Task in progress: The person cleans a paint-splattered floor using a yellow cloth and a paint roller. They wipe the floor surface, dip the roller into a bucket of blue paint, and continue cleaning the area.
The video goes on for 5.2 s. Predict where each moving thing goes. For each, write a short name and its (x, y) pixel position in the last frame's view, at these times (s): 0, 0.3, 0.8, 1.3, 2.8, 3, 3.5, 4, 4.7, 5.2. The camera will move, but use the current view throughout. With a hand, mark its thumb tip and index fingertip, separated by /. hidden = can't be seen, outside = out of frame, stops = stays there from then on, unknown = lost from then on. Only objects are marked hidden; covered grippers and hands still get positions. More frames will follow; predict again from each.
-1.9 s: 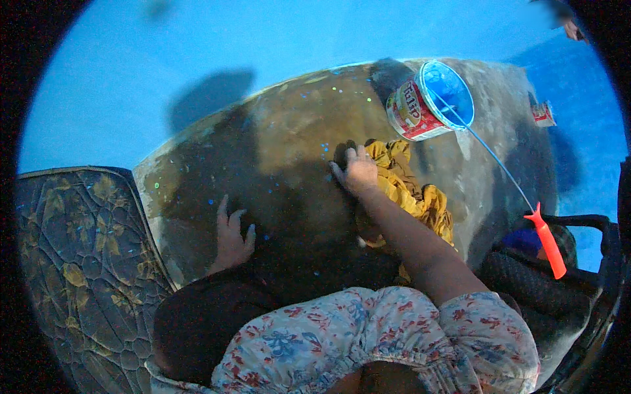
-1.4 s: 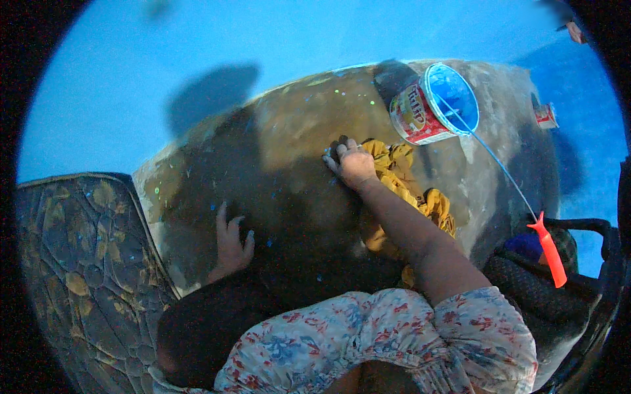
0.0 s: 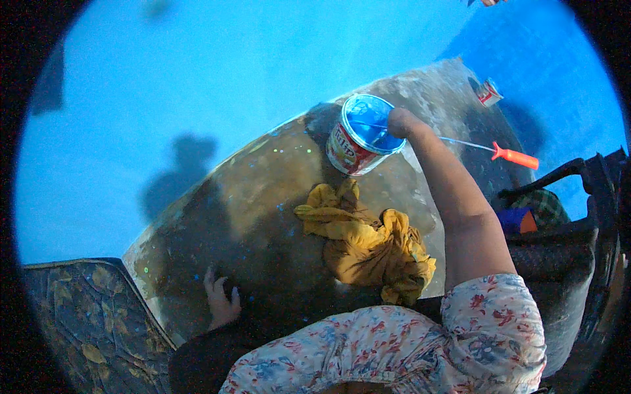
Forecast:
green-handled metal scraper: hidden hidden hidden hidden (376, 98) (379, 104) hidden hidden (359, 131) (385, 134)
right hand: (390, 127)/(393, 128) (361, 133)/(364, 135) (365, 147)/(366, 148) (373, 143)/(374, 142) (386, 95)/(390, 91) (394, 99)/(397, 94) (364, 140)/(364, 139) (351, 148)/(354, 145) (355, 152)/(356, 147) (397, 126)/(385, 132)

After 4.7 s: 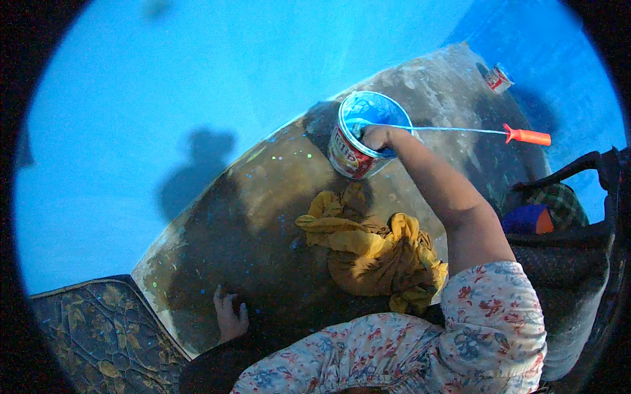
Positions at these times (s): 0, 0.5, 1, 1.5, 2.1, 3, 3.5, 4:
green-handled metal scraper: (361, 132) (387, 138) (430, 152) (411, 146) (402, 157) (306, 241) (295, 220) (295, 220)
left hand: (242, 306)/(234, 296) (242, 306)/(234, 295) (241, 303)/(233, 292) (239, 304)/(231, 294) (238, 303)/(230, 294) (231, 304)/(222, 295) (231, 307)/(221, 297) (229, 311)/(218, 301)
right hand: (358, 156)/(359, 149) (399, 129)/(388, 135) (410, 152)/(408, 138) (405, 148)/(399, 145) (395, 149)/(391, 143) (310, 249)/(308, 232) (300, 235)/(302, 225) (307, 234)/(305, 223)

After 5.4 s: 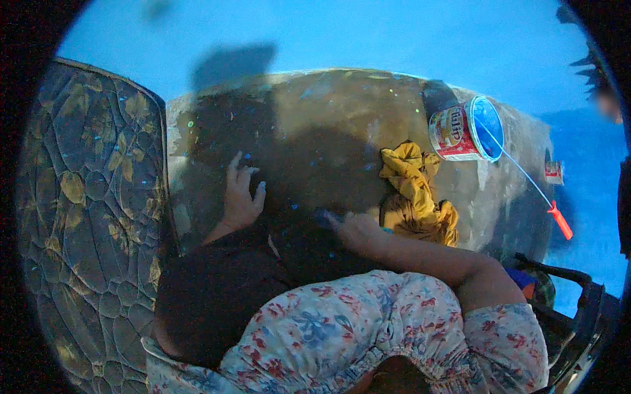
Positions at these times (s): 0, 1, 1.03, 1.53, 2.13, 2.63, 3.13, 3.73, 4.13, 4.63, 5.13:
yellow cloth: (416, 197) (416, 197) (416, 197) (416, 197) (416, 197) (416, 197) (416, 197) (421, 197) (369, 196) (401, 150) (330, 148)
green-handled metal scraper: (335, 221) (317, 220) (314, 220) (302, 210) (335, 169) (292, 138) (277, 131) (242, 160) (226, 154) (219, 156) (216, 154)
left hand: (260, 184)/(255, 170) (262, 191)/(257, 176) (263, 192)/(259, 177) (265, 189)/(261, 174) (276, 205)/(273, 182) (264, 162)/(258, 140) (257, 155)/(252, 145) (236, 147)/(243, 150) (217, 145)/(225, 146) (211, 151)/(219, 151) (211, 145)/(218, 148)
right hand: (343, 235)/(328, 214) (322, 232)/(311, 212) (319, 231)/(308, 210) (314, 227)/(300, 203) (343, 186)/(333, 166) (301, 156)/(290, 136) (283, 148)/(276, 127) (395, 205)/(398, 185) (304, 237)/(285, 222) (366, 148)/(375, 126) (275, 153)/(260, 138)

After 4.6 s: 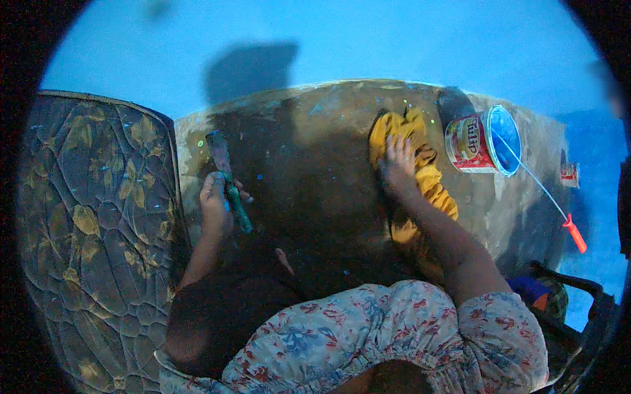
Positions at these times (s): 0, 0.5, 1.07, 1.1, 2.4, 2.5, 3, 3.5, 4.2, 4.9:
yellow cloth: (414, 172) (341, 173) (420, 197) (406, 207) (481, 266) (498, 248) (506, 242) (503, 261) (509, 273) (544, 274)
green-handled metal scraper: (228, 181) (225, 180) (239, 174) (245, 170) (330, 152) (326, 150) (416, 147) (432, 153) (443, 172) (398, 178)
left hand: (220, 176)/(228, 176) (219, 171)/(227, 173) (231, 170)/(237, 173) (235, 168)/(242, 171) (325, 141)/(326, 148) (317, 138)/(320, 145) (427, 137)/(419, 138) (443, 143)/(436, 147) (454, 172)/(440, 167) (393, 216)/(386, 192)
right hand: (379, 163)/(387, 140) (286, 171)/(270, 157) (361, 197)/(365, 180) (346, 212)/(347, 195) (383, 233)/(378, 217) (420, 211)/(421, 195) (427, 215)/(434, 199) (499, 225)/(506, 219) (482, 234)/(482, 229) (452, 247)/(447, 229)

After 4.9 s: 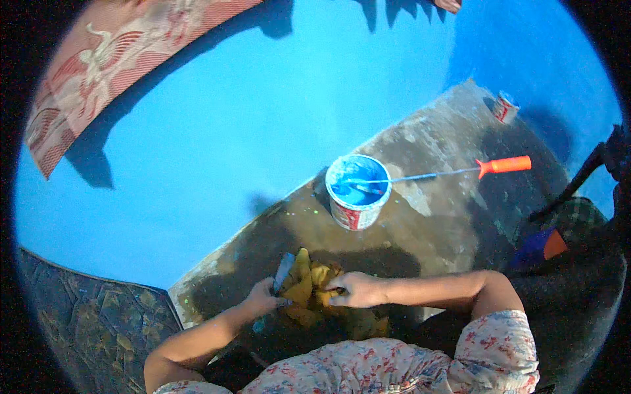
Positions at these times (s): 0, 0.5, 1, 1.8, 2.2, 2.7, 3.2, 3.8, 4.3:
yellow cloth: (314, 291) (307, 297) (318, 291) (308, 302) (311, 303) (311, 300) stops
green-handled metal scraper: (280, 278) (263, 294) (287, 276) (286, 281) (289, 281) (292, 279) (289, 282) (290, 277) (284, 272)
left hand: (287, 303)/(282, 290) (276, 307)/(270, 295) (288, 300)/(282, 291) (294, 292)/(285, 289) (297, 296)/(290, 289) (297, 291)/(290, 290) (296, 293)/(290, 288) (297, 292)/(290, 287) (291, 287)/(285, 281)
right hand: (329, 302)/(326, 291) (417, 200)/(413, 179) outside (299, 384)/(292, 362) (303, 380)/(296, 359) (307, 378)/(300, 356) (304, 375)/(297, 352) stops

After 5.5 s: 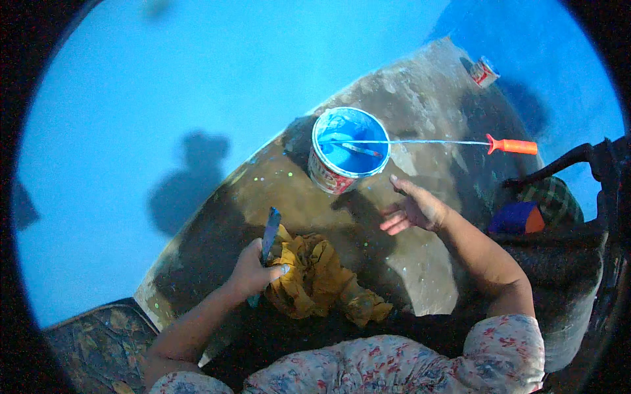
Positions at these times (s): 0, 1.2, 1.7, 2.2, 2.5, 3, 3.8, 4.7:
yellow cloth: (311, 276) (345, 268) (427, 356) hidden hidden hidden hidden (544, 27)
red and white bucket of blue paint: (347, 149) (373, 203) (462, 317) (561, 285) (589, 215) (580, 139) (538, 117) (523, 119)
paint roller with orange handle: (446, 142) (473, 179) (539, 234) (597, 183) (613, 163) (608, 136) (576, 128) (564, 144)
green-handled metal scraper: (266, 248) (280, 303) outside hidden hidden hidden hidden (534, 10)
left hand: (288, 269)/(277, 253) (319, 317)/(287, 312) outside unknown
right hand: (395, 181)/(391, 192) (407, 219)/(400, 212) (496, 320)/(490, 298) (585, 288)/(571, 269) (608, 229)/(594, 212) (602, 163)/(592, 158) (555, 132)/(550, 130) (537, 130)/(533, 132)

